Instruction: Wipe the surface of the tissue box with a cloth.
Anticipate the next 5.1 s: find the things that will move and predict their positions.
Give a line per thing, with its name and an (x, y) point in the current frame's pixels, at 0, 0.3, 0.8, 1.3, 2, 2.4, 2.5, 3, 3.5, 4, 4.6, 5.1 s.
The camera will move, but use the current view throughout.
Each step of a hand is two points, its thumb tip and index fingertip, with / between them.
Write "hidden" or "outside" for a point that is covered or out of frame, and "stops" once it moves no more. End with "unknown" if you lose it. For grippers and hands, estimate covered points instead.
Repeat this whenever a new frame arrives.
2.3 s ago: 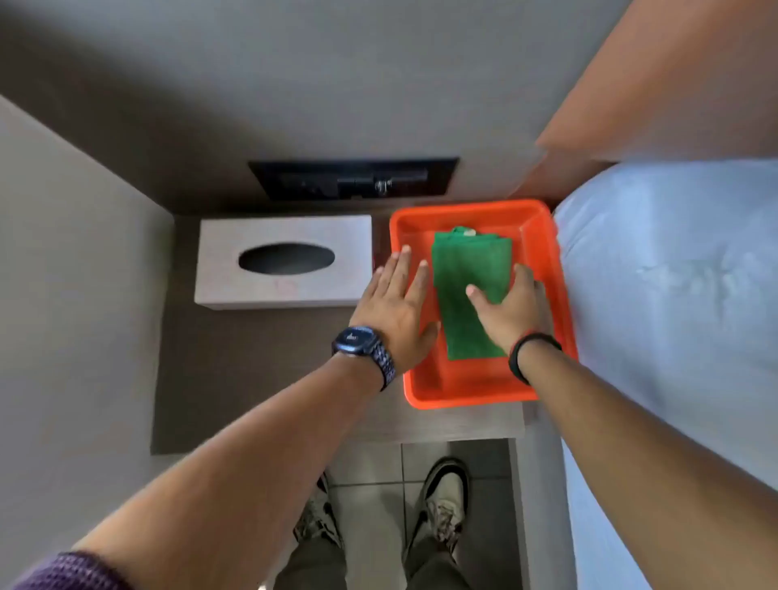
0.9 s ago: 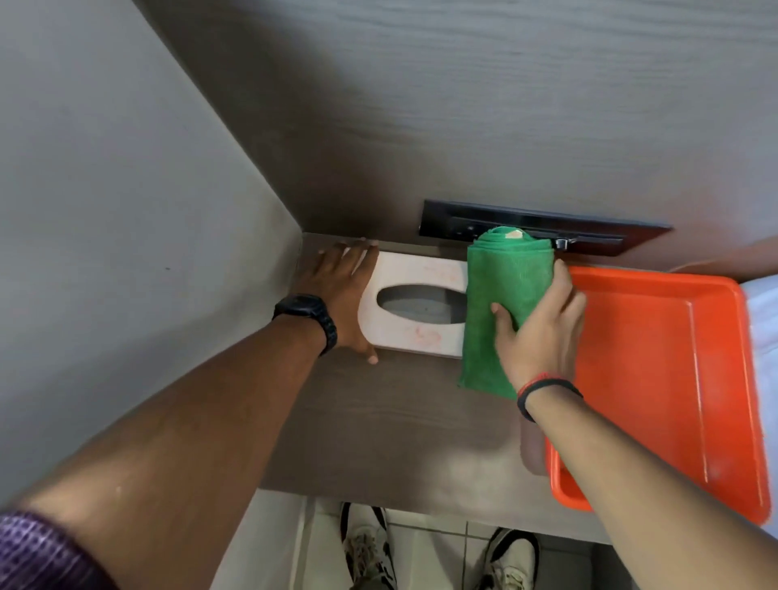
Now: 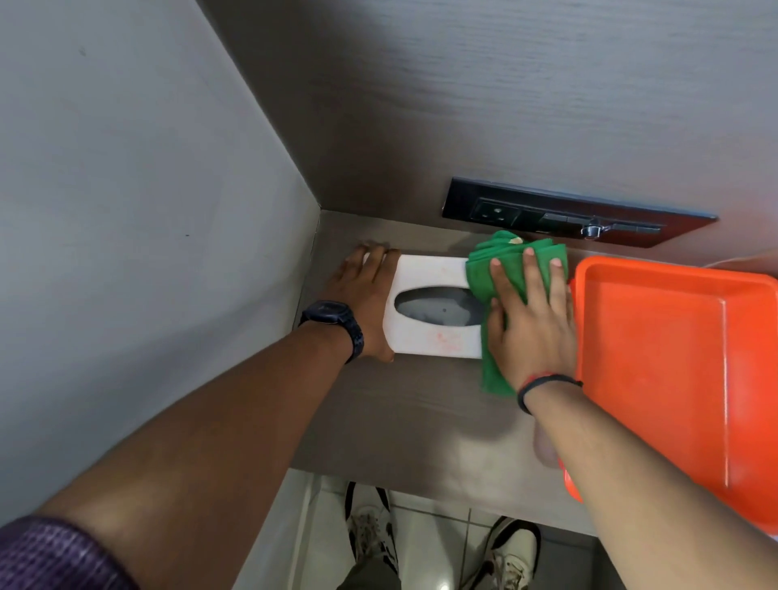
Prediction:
green cloth: (513, 307) (489, 306) (508, 307) (512, 305) (453, 311) (455, 312) (447, 310) (403, 306) (382, 307) (397, 309) (391, 310) (645, 310)
left hand: (394, 363)/(399, 254) (399, 367)/(398, 255) (399, 362)/(398, 252) (397, 361)/(400, 249) (441, 312)/(434, 223) (483, 306)/(477, 243) (469, 304)/(469, 243) (431, 300)/(424, 247) (395, 300)/(395, 244) (415, 292)/(406, 241) (362, 299)/(355, 276) (544, 352)/(514, 254)
right hand: (499, 306)/(499, 265) (463, 289)/(475, 253) (492, 300)/(495, 261) (497, 300)/(500, 263) (523, 288)/(531, 256) (527, 289)/(534, 254) (527, 289)/(535, 255) (528, 290)/(537, 254) (527, 289)/(537, 255) (523, 289)/(539, 255) (389, 310)/(406, 310) (652, 320)/(659, 310)

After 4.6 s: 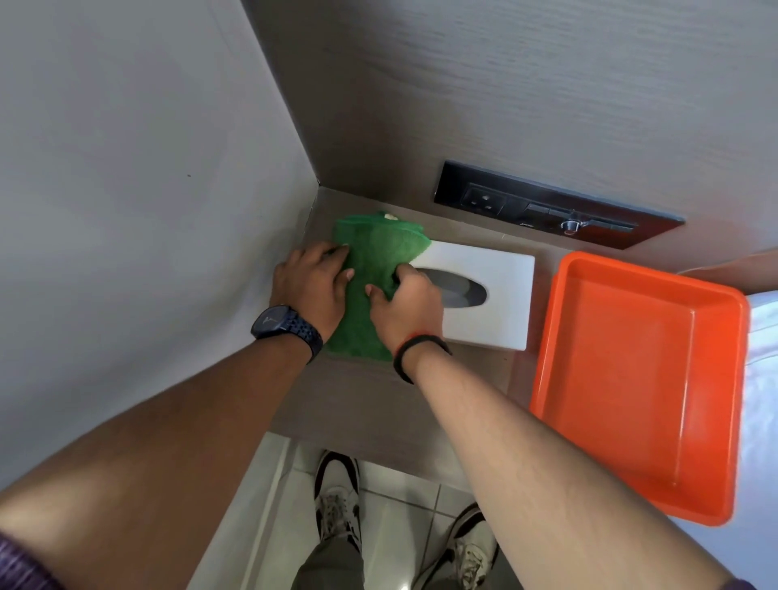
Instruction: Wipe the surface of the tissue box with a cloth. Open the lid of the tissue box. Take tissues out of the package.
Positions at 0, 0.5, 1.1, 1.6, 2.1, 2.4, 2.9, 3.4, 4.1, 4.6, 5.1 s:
green cloth: (373, 285) (612, 304) (586, 353) (599, 347) stops
white tissue box lid: (440, 287) (440, 287) (440, 287) (435, 291) (430, 289) (428, 290) (429, 281) (403, 367) (392, 373) stops
left hand: (346, 271)/(341, 249) (515, 336)/(496, 242) (526, 349)/(505, 240) (420, 273)/(353, 225) (388, 274)/(355, 257) (383, 277)/(340, 256) (380, 262)/(336, 238) (353, 356)/(305, 328) (416, 361)/(396, 276) outside outside
right hand: (371, 284)/(388, 286) (617, 313)/(625, 305) (589, 350)/(637, 322) (510, 299)/(537, 288) (476, 292)/(514, 296) (475, 292)/(510, 289) (479, 288)/(516, 288) (456, 385)/(497, 374) (469, 368)/(516, 305) outside outside

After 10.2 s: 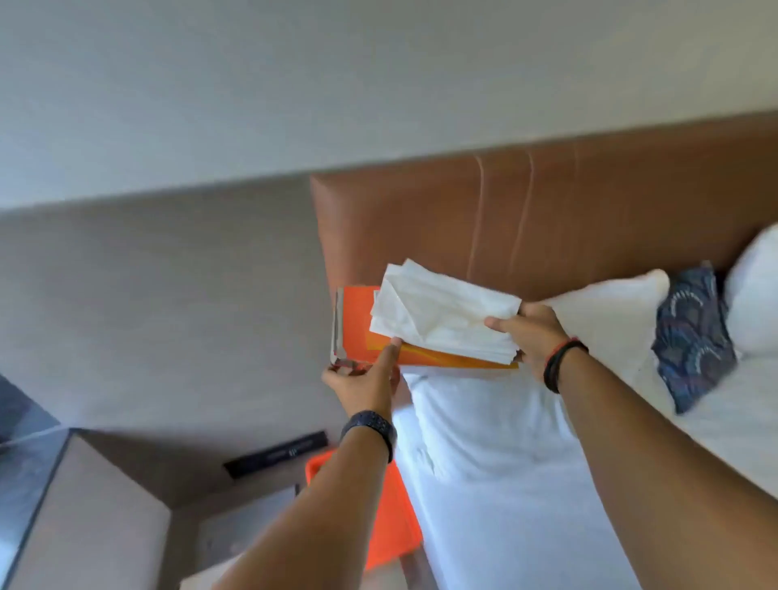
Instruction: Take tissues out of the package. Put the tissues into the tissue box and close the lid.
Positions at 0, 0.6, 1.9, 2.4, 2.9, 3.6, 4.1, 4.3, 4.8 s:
white tissue box lid: (209, 577) (209, 577) (209, 577) (209, 577) (209, 577) (236, 586) (229, 520) (233, 510) (235, 512)
orange cardboard tissue package: (413, 341) (507, 511) hidden hidden hidden hidden hidden hidden hidden
stack of white tissues: (442, 313) (536, 501) (247, 514) (252, 523) stops
left hand: (402, 352)/(362, 369) (496, 510)/(461, 513) (228, 514)/(220, 513) (234, 528)/(216, 513) (241, 547)/(239, 511) outside (209, 527)/(190, 524) (213, 518)/(196, 519) (216, 519)/(197, 519)
right hand: (489, 335)/(489, 325) (569, 517)/(572, 507) (269, 502)/(272, 494) (271, 507)/(281, 489) (263, 530)/(258, 505) (265, 573)/(290, 550) (267, 511)/(285, 501) (267, 500)/(284, 492) (266, 502)/(285, 496)

